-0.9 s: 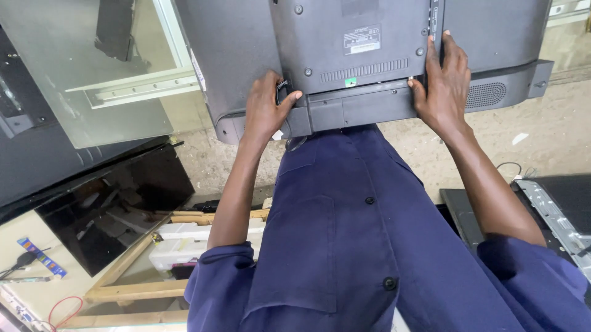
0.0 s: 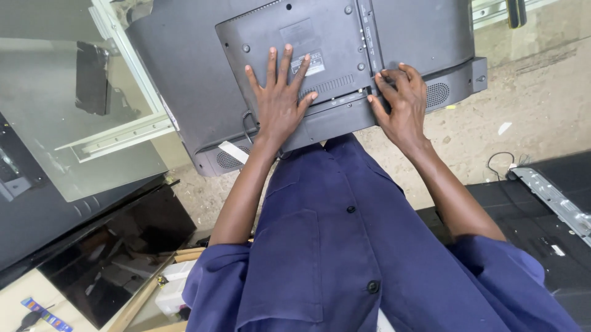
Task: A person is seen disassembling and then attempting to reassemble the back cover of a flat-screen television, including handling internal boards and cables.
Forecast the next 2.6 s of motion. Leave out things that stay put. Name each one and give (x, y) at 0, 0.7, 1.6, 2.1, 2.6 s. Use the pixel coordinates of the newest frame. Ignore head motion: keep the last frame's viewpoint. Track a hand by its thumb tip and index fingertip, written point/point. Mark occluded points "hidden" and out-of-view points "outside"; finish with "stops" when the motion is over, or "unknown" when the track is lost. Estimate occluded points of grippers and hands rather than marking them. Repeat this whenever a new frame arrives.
dark gray TV back cover: (300, 51) (333, 52) stops
left hand: (319, 93)/(307, 55) (361, 96)/(359, 50) (332, 194)/(330, 197) (308, 172)/(299, 170) (299, 177)/(295, 174)
right hand: (371, 94)/(377, 76) (380, 93)/(386, 72) (425, 120)/(430, 100) (417, 124)/(419, 105) (389, 161)/(382, 155)

